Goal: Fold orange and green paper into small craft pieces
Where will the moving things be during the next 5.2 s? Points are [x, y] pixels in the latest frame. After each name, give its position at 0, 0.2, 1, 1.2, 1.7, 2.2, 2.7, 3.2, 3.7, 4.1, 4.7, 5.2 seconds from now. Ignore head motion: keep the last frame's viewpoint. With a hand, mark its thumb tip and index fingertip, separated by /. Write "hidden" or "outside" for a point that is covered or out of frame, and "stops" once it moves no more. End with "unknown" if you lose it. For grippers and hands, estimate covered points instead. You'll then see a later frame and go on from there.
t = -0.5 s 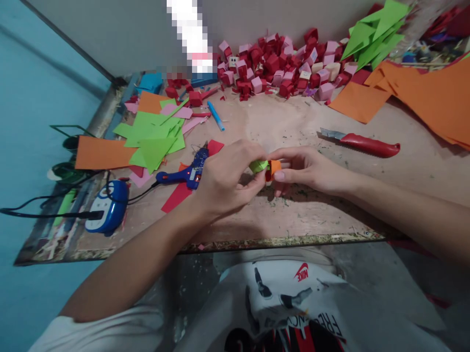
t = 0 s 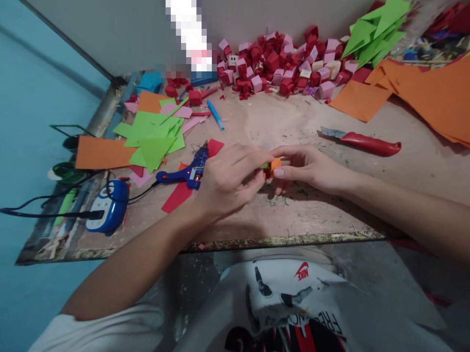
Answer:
small orange and green paper craft box: [272, 166] [272, 167] [275, 159] [278, 155] [276, 155] [276, 156] [277, 158] [276, 160] [283, 158] [278, 159] stops
left hand: [258, 166]/[275, 165] [257, 167]/[277, 163] [260, 165]/[282, 157] [260, 168]/[286, 153] [271, 163]/[274, 160] [267, 163]/[277, 159] [272, 167]/[276, 163] [271, 168]/[271, 170] [267, 164]/[272, 165] [275, 170]/[279, 154] [273, 167]/[280, 168] [273, 165]/[273, 163]
right hand: [267, 179]/[261, 168] [267, 181]/[262, 169] [269, 168]/[262, 162] [270, 161]/[266, 159] [273, 160]/[267, 158] [272, 159]/[263, 157] [274, 154]/[265, 160] [269, 160]/[260, 166] [277, 173]/[265, 155] [274, 145]/[267, 157] [268, 153]/[269, 166] [271, 159]/[269, 157]

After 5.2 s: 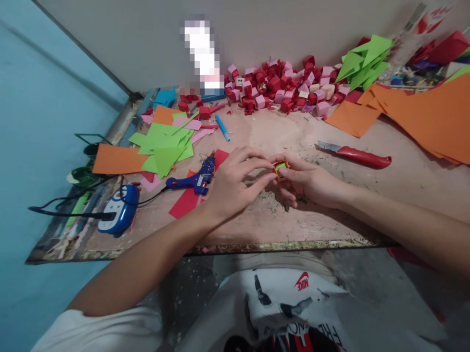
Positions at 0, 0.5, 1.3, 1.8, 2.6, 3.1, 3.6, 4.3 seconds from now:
small orange and green paper craft box: [281, 168] [283, 168] [282, 167] [290, 160] [275, 158] stops
small green paper rectangle: hidden hidden hidden hidden hidden hidden [112, 141] [117, 152]
left hand: [274, 175]/[275, 172] [271, 171]/[273, 171] [272, 176]/[276, 169] [275, 174]/[278, 167] [111, 81]/[118, 84] [107, 110]/[115, 106] [191, 139]/[189, 136] [138, 147]/[133, 139]
right hand: [273, 169]/[272, 167] [276, 170]/[273, 165] [277, 171]/[272, 167] [280, 165]/[280, 159] [292, 158]/[279, 147] [287, 162]/[276, 157] [284, 167]/[273, 163] [284, 165]/[273, 165]

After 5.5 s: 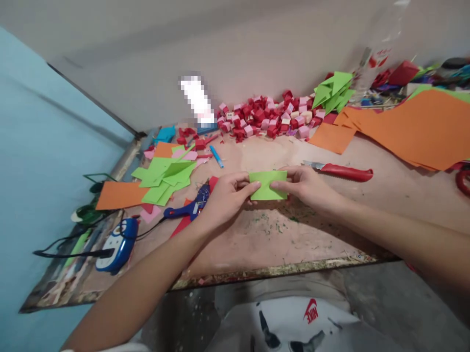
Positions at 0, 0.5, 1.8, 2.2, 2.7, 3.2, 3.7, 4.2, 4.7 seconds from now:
small orange and green paper craft box: [264, 181] [264, 181] [264, 181] [266, 177] [269, 175] [261, 178] [256, 177] [255, 176] [258, 182]
small green paper rectangle: [268, 186] [264, 190] [239, 193] [247, 200] [246, 201] [248, 199] [242, 198] stops
left hand: [270, 185]/[257, 194] [263, 179]/[263, 184] [242, 191]/[239, 196] [247, 203]/[242, 206] [247, 203]/[241, 206] [248, 202]/[247, 204] [258, 189]/[246, 192] [256, 184]/[252, 170] [255, 190]/[247, 176]
right hand: [264, 188]/[271, 188] [271, 186]/[264, 184] [275, 174]/[272, 174] [267, 183]/[257, 172] [271, 183]/[260, 170] [268, 187]/[261, 171] [265, 184]/[263, 178] [263, 183]/[270, 173] [270, 191]/[265, 185]

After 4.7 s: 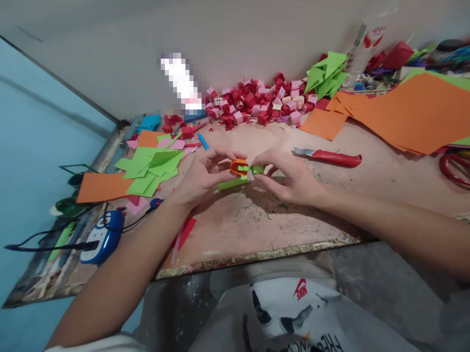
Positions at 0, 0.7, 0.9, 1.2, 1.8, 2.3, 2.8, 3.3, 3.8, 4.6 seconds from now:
small orange and green paper craft box: [245, 168] [246, 170] [246, 169] [245, 167] [251, 173] [249, 173] [252, 171] [258, 169] [254, 169] hidden
small green paper rectangle: [232, 184] [232, 184] [232, 184] [232, 184] [232, 184] [232, 184] [232, 184] [232, 184] [218, 176] [251, 170]
left hand: [242, 177]/[233, 163] [251, 178]/[245, 164] [253, 179]/[248, 162] [252, 173]/[243, 159] [262, 184]/[263, 164] [255, 174]/[256, 154] [258, 177]/[254, 164] [234, 160]/[236, 157] [215, 173]/[224, 159] [256, 174]/[247, 176]
right hand: [257, 178]/[251, 171] [254, 179]/[253, 175] [253, 174]/[256, 171] [254, 171]/[255, 166] [248, 177]/[261, 168] [251, 185]/[241, 170] [253, 177]/[248, 172] [257, 175]/[253, 170] [262, 170]/[251, 159] [246, 180]/[253, 175]

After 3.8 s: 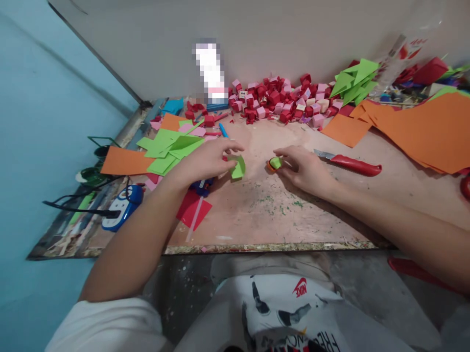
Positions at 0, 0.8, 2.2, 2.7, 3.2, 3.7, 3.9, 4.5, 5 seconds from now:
small green paper rectangle: [237, 166] [280, 162] [276, 190] [277, 192] [253, 153] [273, 168] stops
left hand: [235, 163]/[244, 151] [284, 168]/[271, 169] [283, 177]/[278, 182] [285, 178]/[277, 182] [247, 133]/[239, 144] [271, 155]/[259, 157] [274, 155]/[263, 158] [273, 158]/[263, 162] [276, 162]/[266, 165]
right hand: [281, 167]/[271, 155] [274, 172]/[278, 168] [275, 174]/[292, 192] [269, 186]/[285, 197] [277, 170]/[281, 183] [277, 162]/[277, 170] [273, 169]/[279, 175] [272, 170]/[281, 175] [274, 170]/[280, 179]

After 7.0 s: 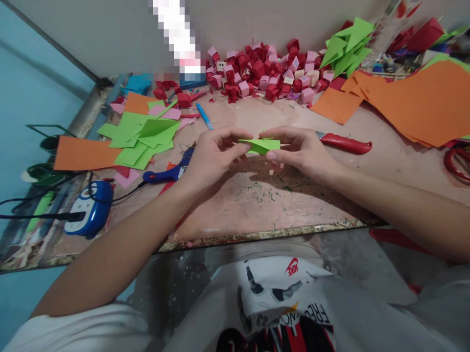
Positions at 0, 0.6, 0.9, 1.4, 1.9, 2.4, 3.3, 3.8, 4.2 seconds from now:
small green paper rectangle: [261, 146] [259, 144] [267, 135] [267, 139] [262, 141] [264, 143] [267, 147] [265, 150] [260, 145]
left hand: [253, 144]/[253, 140] [261, 144]/[254, 149] [255, 148]/[242, 124] [263, 153]/[257, 152] [260, 143]/[248, 148] [262, 144]/[257, 156] [266, 150]/[257, 161] [267, 156]/[258, 163] [261, 152]/[255, 159]
right hand: [260, 156]/[259, 139] [261, 153]/[266, 149] [267, 139]/[271, 143] [263, 139]/[271, 147] [257, 163]/[260, 153] [256, 155]/[266, 159] [255, 159]/[265, 163] stops

